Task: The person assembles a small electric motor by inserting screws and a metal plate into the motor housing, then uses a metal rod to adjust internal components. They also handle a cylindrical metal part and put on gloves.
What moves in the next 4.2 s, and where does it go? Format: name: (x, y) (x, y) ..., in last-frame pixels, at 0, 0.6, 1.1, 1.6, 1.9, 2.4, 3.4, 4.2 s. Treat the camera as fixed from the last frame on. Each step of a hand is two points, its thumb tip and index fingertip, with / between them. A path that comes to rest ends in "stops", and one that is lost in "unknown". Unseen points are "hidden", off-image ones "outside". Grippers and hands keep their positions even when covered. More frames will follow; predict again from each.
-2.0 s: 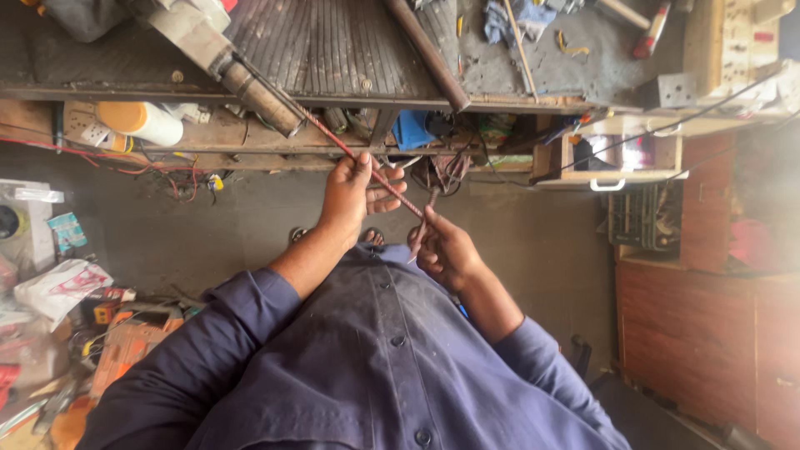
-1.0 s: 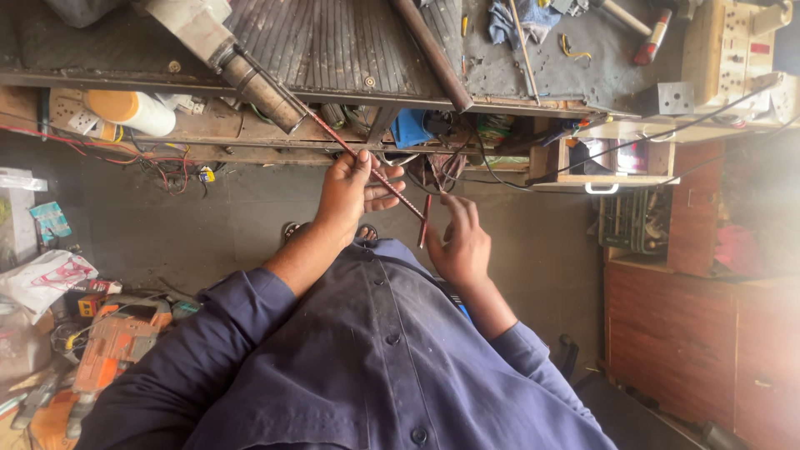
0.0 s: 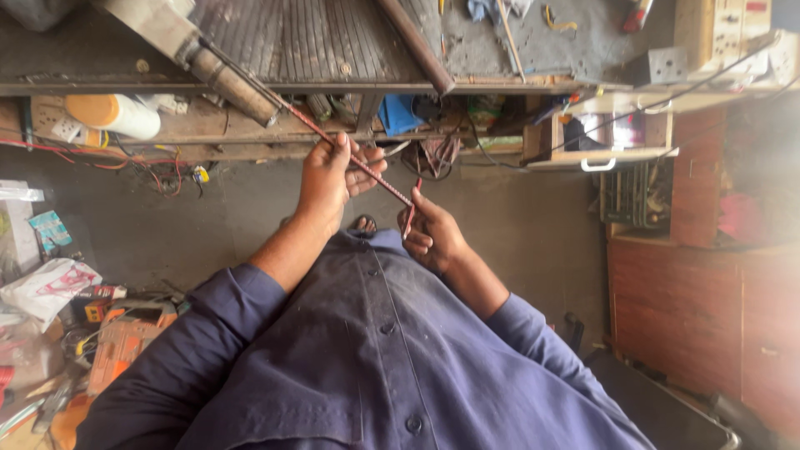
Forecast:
left hand: (346, 121)/(359, 139) (347, 120)/(360, 138) (350, 118)/(365, 140) (353, 127)/(366, 152) (355, 128)/(368, 150) (351, 138)/(367, 154) (344, 137)/(357, 157) (343, 137)/(355, 159)
right hand: (409, 173)/(391, 206) (403, 193)/(402, 188) (401, 189)/(406, 175) (409, 198)/(419, 175) (400, 200)/(405, 186) (396, 202)/(412, 174) (404, 203)/(409, 203) (382, 201)/(406, 181)

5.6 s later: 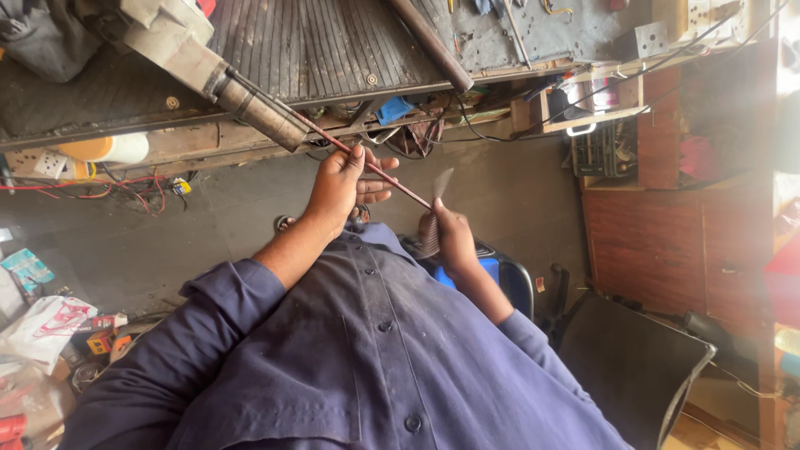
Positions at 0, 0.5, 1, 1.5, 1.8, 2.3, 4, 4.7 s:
red T-handle socket wrench: (342, 146) (338, 145) (338, 146) (338, 145) (339, 145) (339, 143) (327, 141) (337, 156)
right hand: (424, 184)/(412, 204) (414, 203)/(420, 183) (421, 197)/(419, 189) (411, 208)/(419, 181) (429, 187)/(417, 206) (409, 212)/(436, 176) (394, 202)/(397, 190) (413, 199)/(408, 217)

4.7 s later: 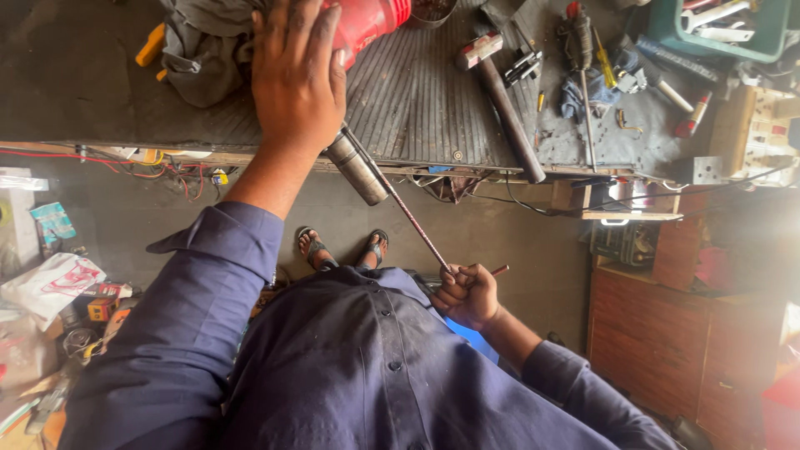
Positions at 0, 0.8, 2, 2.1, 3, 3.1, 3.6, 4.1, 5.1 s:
red T-handle socket wrench: (402, 206) (467, 253) outside outside outside stops
red and grey power tool motor body: (328, 75) (328, 75) (203, 110) (255, 107) (339, 51) (337, 50) (332, 36) (332, 36) (346, 69)
curved black metal plate with holes: (502, 18) (502, 18) (502, 18) (502, 18) (502, 18) (502, 18) (507, 11) (403, 150) (267, 157)
left hand: (341, 55)/(333, 8) (347, 57)/(337, 6) (162, 93)/(86, 74) (214, 117)/(118, 96) (348, 112)/(349, 38) (356, 116)/(351, 42) (301, 149)/(278, 117) (361, 187)/(353, 135) (275, 164)/(283, 163)
right hand: (459, 259)/(451, 276) (510, 313)/(481, 320) (545, 116)/(572, 88) (542, 101)/(569, 70) (511, 65)/(520, 38) (493, 51)/(504, 30) (510, 18)/(514, 18) (431, 148)/(424, 157) (378, 53)/outside

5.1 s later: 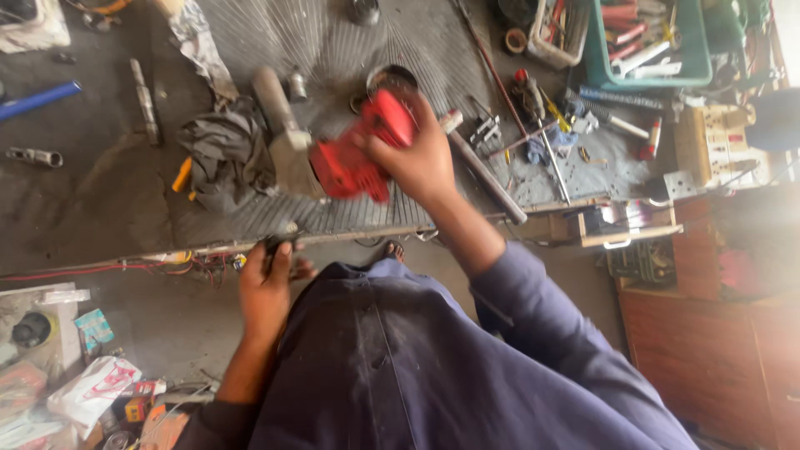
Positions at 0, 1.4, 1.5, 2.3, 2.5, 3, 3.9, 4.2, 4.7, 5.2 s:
red and grey power tool motor body: (335, 160) (378, 164) (380, 161) (373, 173) (375, 170) (375, 168) (372, 170) (373, 170) (369, 175) (379, 169)
curved black metal plate with holes: (280, 240) (318, 129) (320, 130) (304, 156) (306, 153) (314, 148) (309, 150) (309, 149) (299, 141) (325, 126)
left hand: (287, 244)/(294, 242) (331, 128)/(326, 111) (334, 127)/(328, 111) (319, 149)/(308, 133) (322, 147)/(311, 130) (327, 139)/(321, 126) (323, 141)/(318, 127) (324, 139)/(318, 125) (325, 126)/(315, 120) (359, 140)/(329, 106)
right hand: (358, 144)/(391, 97) (429, 130)/(438, 123) (415, 102)/(417, 91) (398, 84)/(398, 84) (395, 80)/(393, 73) (394, 59)/(397, 55) (397, 87)/(389, 86) (396, 92)/(395, 89) (381, 114)/(381, 101) (385, 136)/(384, 119)

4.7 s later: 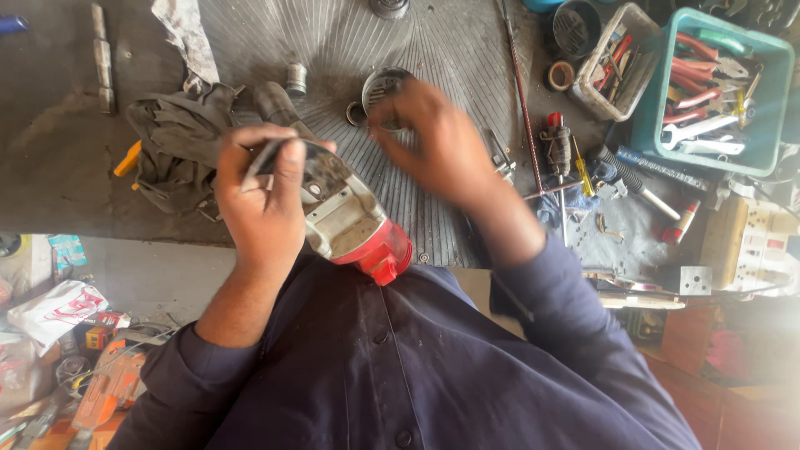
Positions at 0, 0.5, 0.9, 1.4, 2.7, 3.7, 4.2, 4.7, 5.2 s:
curved black metal plate with holes: (265, 159) (299, 149) (278, 182) (286, 203) (265, 177) (275, 166) (266, 163) stops
dark metal bolt: hidden (357, 160) (345, 160) (336, 169) hidden (326, 138) (312, 127) stops
left hand: (300, 149)/(290, 137) (338, 173)/(308, 126) (327, 189)/(321, 168) (338, 190)/(329, 157) (304, 173)/(299, 154) (313, 161)/(316, 139) (303, 155)/(307, 116) (306, 153)/(311, 114) (304, 148)/(309, 112)
right hand: (377, 137)/(379, 123) (370, 175)/(370, 158) (367, 169)/(357, 153) (359, 186)/(347, 160) (368, 201)/(356, 184) (413, 109)/(418, 100) (391, 85)/(404, 84) (418, 90)/(419, 72) (401, 98)/(399, 88)

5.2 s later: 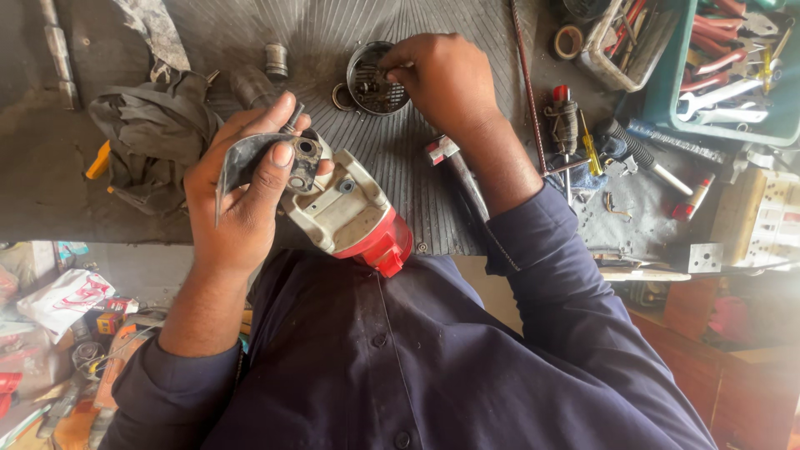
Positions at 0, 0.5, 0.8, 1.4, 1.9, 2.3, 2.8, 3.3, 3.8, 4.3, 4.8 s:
curved black metal plate with holes: (242, 159) (241, 165) (240, 166) (260, 153) (266, 138) (274, 150) (287, 209) (289, 214) (296, 217) (294, 216) (287, 212)
dark metal bolt: (294, 119) (294, 122) (293, 127) (313, 135) (327, 127) (326, 120) (350, 121) (351, 126) (349, 131) (348, 118) (334, 132)
left hand: (283, 146)/(287, 104) (282, 155)/(286, 113) (281, 157)/(287, 117) (299, 153)/(308, 117) (305, 143)/(304, 123) (301, 152)/(313, 124) (318, 168)/(339, 135) (321, 172)/(341, 141) (322, 174)/(344, 144) (323, 179)/(342, 129) (317, 174)/(330, 108)
right hand: (392, 75)/(390, 65) (389, 73)/(384, 64) (397, 74)/(385, 72) (395, 93)/(388, 70) (359, 135)/(354, 113) (360, 143)/(352, 121) (368, 134)/(368, 118) (360, 143)/(368, 141) (360, 143)/(365, 120) (355, 144)/(358, 121) (339, 164)/(349, 115)

